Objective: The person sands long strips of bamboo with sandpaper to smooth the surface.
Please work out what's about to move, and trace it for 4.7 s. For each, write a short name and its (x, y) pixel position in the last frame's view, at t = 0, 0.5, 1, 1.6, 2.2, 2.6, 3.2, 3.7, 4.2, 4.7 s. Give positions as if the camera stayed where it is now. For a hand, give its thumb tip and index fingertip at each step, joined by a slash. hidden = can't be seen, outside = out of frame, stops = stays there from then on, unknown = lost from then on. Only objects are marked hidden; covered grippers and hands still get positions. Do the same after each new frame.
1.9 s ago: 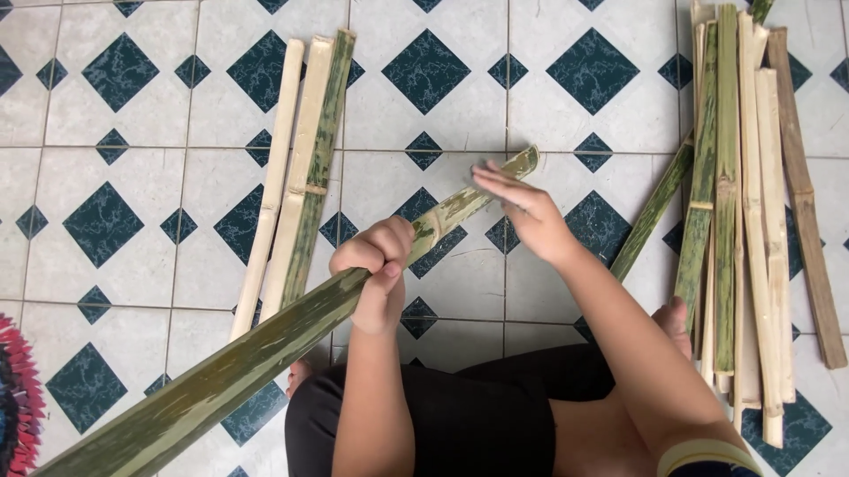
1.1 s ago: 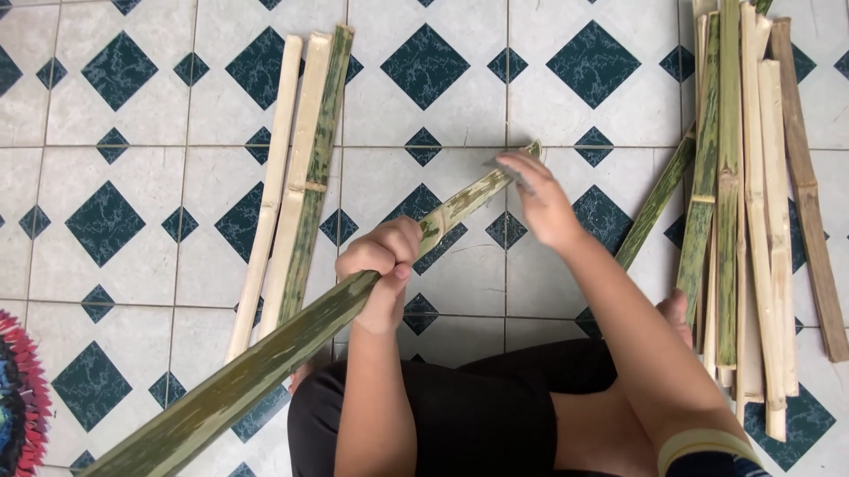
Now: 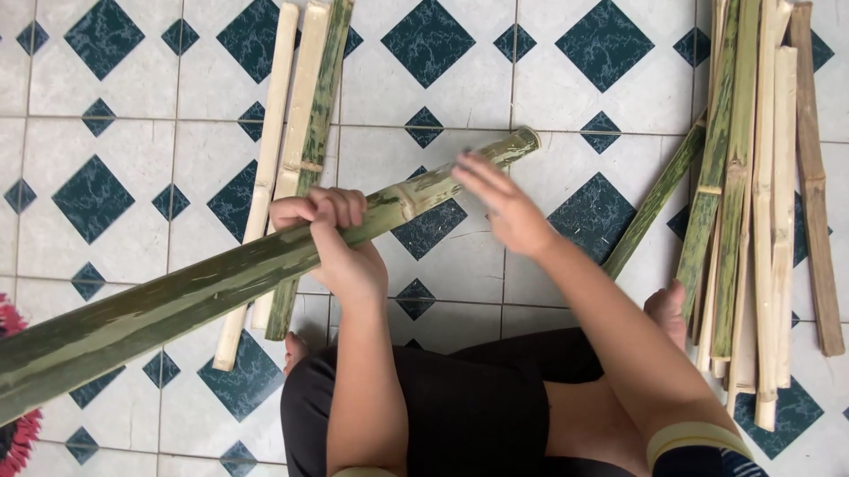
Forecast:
wide green-backed bamboo strip: (312, 244) (299, 241) (293, 227) (299, 223) (322, 236) (319, 217) (344, 225) (342, 230) (350, 199) (317, 198)
grey folded sandpaper: (467, 167) (491, 167) (521, 152) (500, 154) (487, 155) (481, 152) (473, 157) (449, 175) (522, 142) (521, 164)
left hand: (327, 203)/(313, 226) (264, 216)/(273, 216) (269, 204)/(262, 214) (296, 197)/(313, 213) (315, 243)/(332, 230) (280, 225)/(294, 203) (303, 229)/(337, 219) (314, 215)/(350, 216) (372, 192)/(376, 165) (300, 206)/(287, 207)
right hand: (500, 196)/(459, 162) (510, 194)/(477, 160) (530, 181)/(501, 141) (514, 181)/(481, 148) (501, 193)/(474, 159) (497, 194)/(463, 158) (480, 198)/(454, 165) (489, 211)/(439, 179) (531, 169)/(513, 135) (519, 166)/(508, 143)

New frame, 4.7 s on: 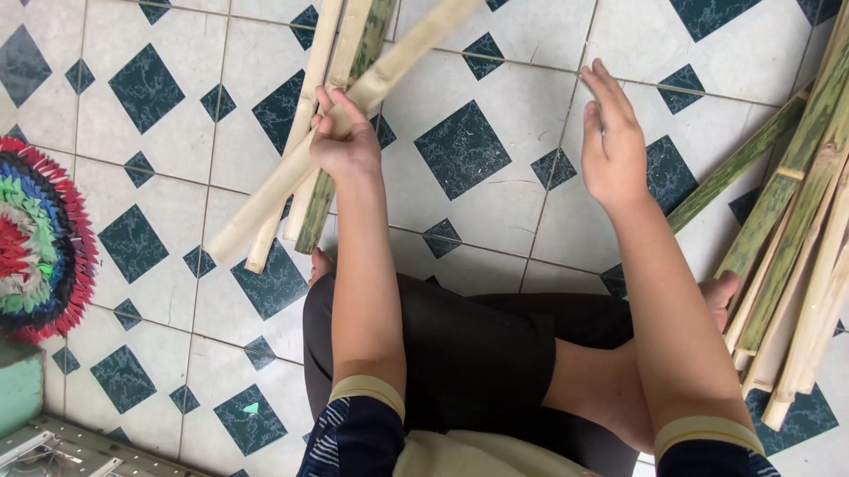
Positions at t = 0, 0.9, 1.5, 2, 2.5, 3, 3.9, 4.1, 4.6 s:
wide green-backed bamboo strip: (350, 109) (350, 73) stops
grey folded sandpaper: (597, 106) (598, 95) (482, 72) (467, 79) (467, 79) (467, 79) (456, 113) (455, 99) (504, 57)
narrower green-backed bamboo strip: (799, 154) (799, 154) (799, 154) (799, 154) (799, 154) (799, 154) (799, 154) (799, 154) (809, 139)
left hand: (331, 116)/(317, 115) (354, 85)/(363, 80) (462, 95)/(458, 79) (539, 100)/(562, 74) (517, 99)/(562, 68) (562, 149)/(571, 93) (449, 121)/(429, 108) (458, 106)/(454, 91) (491, 75)/(492, 65)
right hand: (590, 105)/(584, 72) (612, 93)/(600, 87) (652, 80)/(608, 61) (554, 131)/(531, 93) (546, 151)/(553, 94) (559, 137)/(563, 88) (780, 183)/(842, 164) (763, 196)/(829, 197) (770, 204)/(846, 183)

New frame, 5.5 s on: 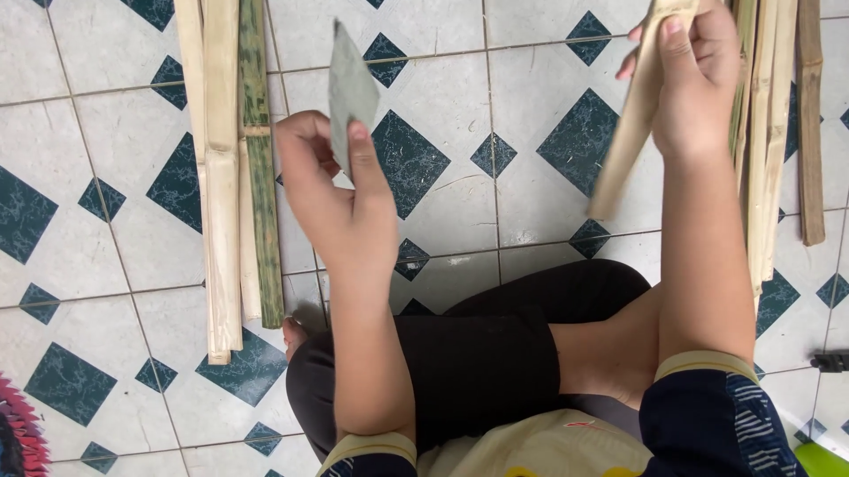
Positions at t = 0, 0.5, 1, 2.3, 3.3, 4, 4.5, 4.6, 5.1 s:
grey folded sandpaper: (350, 95) (332, 84) (446, 105) (530, 93) (510, 142) (486, 82) (452, 107) (487, 77) (481, 74)
narrower green-backed bamboo strip: (670, 20) (525, 55) (525, 93) (580, 76) (361, 196) (370, 184) (355, 190) (357, 190) (375, 167)
left hand: (359, 132)/(342, 137) (335, 114)/(313, 107) (430, 123)/(423, 100) (401, 128)/(404, 86) (259, 211)/(324, 230) (297, 210)/(338, 226) (282, 205)/(328, 223) (284, 198)/(329, 215) (318, 183)/(354, 206)
right hand: (672, 21)/(664, 0) (596, 57)/(593, 38) (550, 91)/(543, 94) (550, 107)/(522, 71) (527, 166)/(498, 127) (495, 128)/(475, 77) (480, 132)/(461, 98) (495, 123)/(480, 77) (498, 106)/(478, 68)

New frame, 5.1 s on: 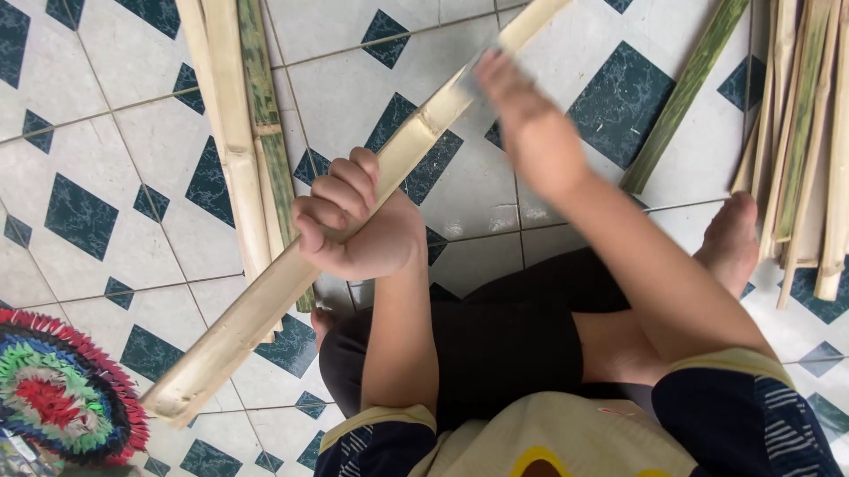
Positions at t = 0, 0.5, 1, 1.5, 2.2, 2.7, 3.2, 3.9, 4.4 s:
grey folded sandpaper: (483, 74) (464, 93) (487, 56) (530, 37) (472, 98) (517, 51) (538, 33) (532, 53) (541, 46)
narrower green-backed bamboo strip: (371, 182) (366, 180) (363, 189) (365, 197) (385, 218) (382, 217) (356, 210) (363, 215) (346, 213)
left hand: (296, 214)/(338, 232) (289, 220)/(322, 234) (303, 241)/(321, 246) (319, 244)/(336, 252) (360, 268)/(376, 272) (358, 270)/(378, 274) (311, 241)/(341, 248) (313, 236)/(334, 245) (268, 233)/(301, 246)
right hand: (507, 104)/(481, 67) (504, 104)/(477, 69) (512, 100)/(484, 53) (545, 95)/(506, 34) (506, 109)/(465, 79) (536, 97)/(497, 55) (563, 83)/(530, 43) (566, 85)/(531, 43) (578, 84)/(543, 36)

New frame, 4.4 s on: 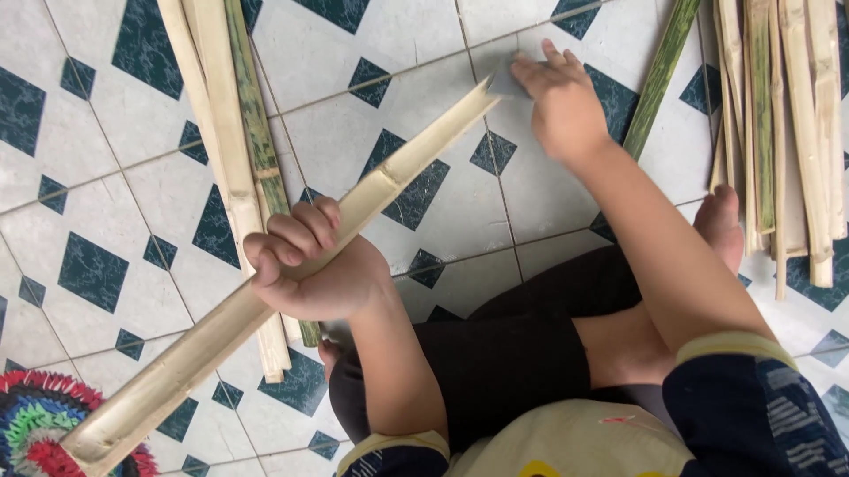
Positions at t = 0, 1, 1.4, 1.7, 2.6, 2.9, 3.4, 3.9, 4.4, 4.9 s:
grey folded sandpaper: (504, 74) (451, 142) (464, 118) (474, 105) (439, 159) (448, 134) (470, 111) (526, 63) (518, 66) (527, 67)
narrower green-backed bamboo strip: (329, 232) (324, 216) (320, 217) (302, 206) (301, 217) (302, 227) (293, 242) (277, 250) (283, 240) (287, 237)
left hand: (260, 254)/(290, 264) (244, 283)/(257, 228) (255, 287)/(255, 229) (237, 262)/(247, 215) (227, 251)/(218, 226) (228, 282)/(222, 255) (214, 311)/(208, 281) (208, 351)/(209, 317) (217, 330)/(217, 301) (222, 312)/(228, 285)
right hand: (542, 104)/(505, 65) (463, 158)/(433, 145) (481, 137)/(446, 114) (502, 125)/(460, 98) (445, 158)/(420, 143) (460, 141)/(433, 113) (473, 121)/(457, 87) (536, 71)/(530, 38) (529, 73)/(526, 38) (548, 66)/(544, 28)

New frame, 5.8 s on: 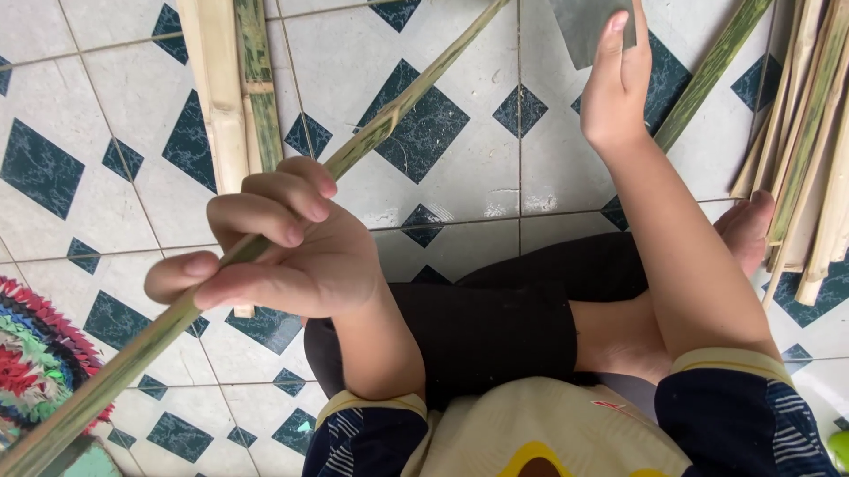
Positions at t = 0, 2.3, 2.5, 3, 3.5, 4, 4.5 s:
grey folded sandpaper: (588, 27) (495, 42) (525, 41) (488, 220) (617, 265) (464, 234) (473, 256)
narrower green-backed bamboo strip: (302, 196) (375, 151) (408, 141) (314, 327) (329, 402) (325, 425) (325, 466)
left hand: (211, 303)/(215, 267) (359, 146)/(374, 82) (360, 158)/(402, 86) (250, 323)/(350, 313) (272, 386)/(344, 390) (257, 426)/(333, 417) (302, 473)/(341, 451)
right hand: (618, 25)/outside (548, 54)/(486, 8) (558, 70)/(501, 16) (512, 240)/(453, 207) (599, 279)/(550, 257) (483, 245)/(447, 208) (480, 254)/(425, 230)

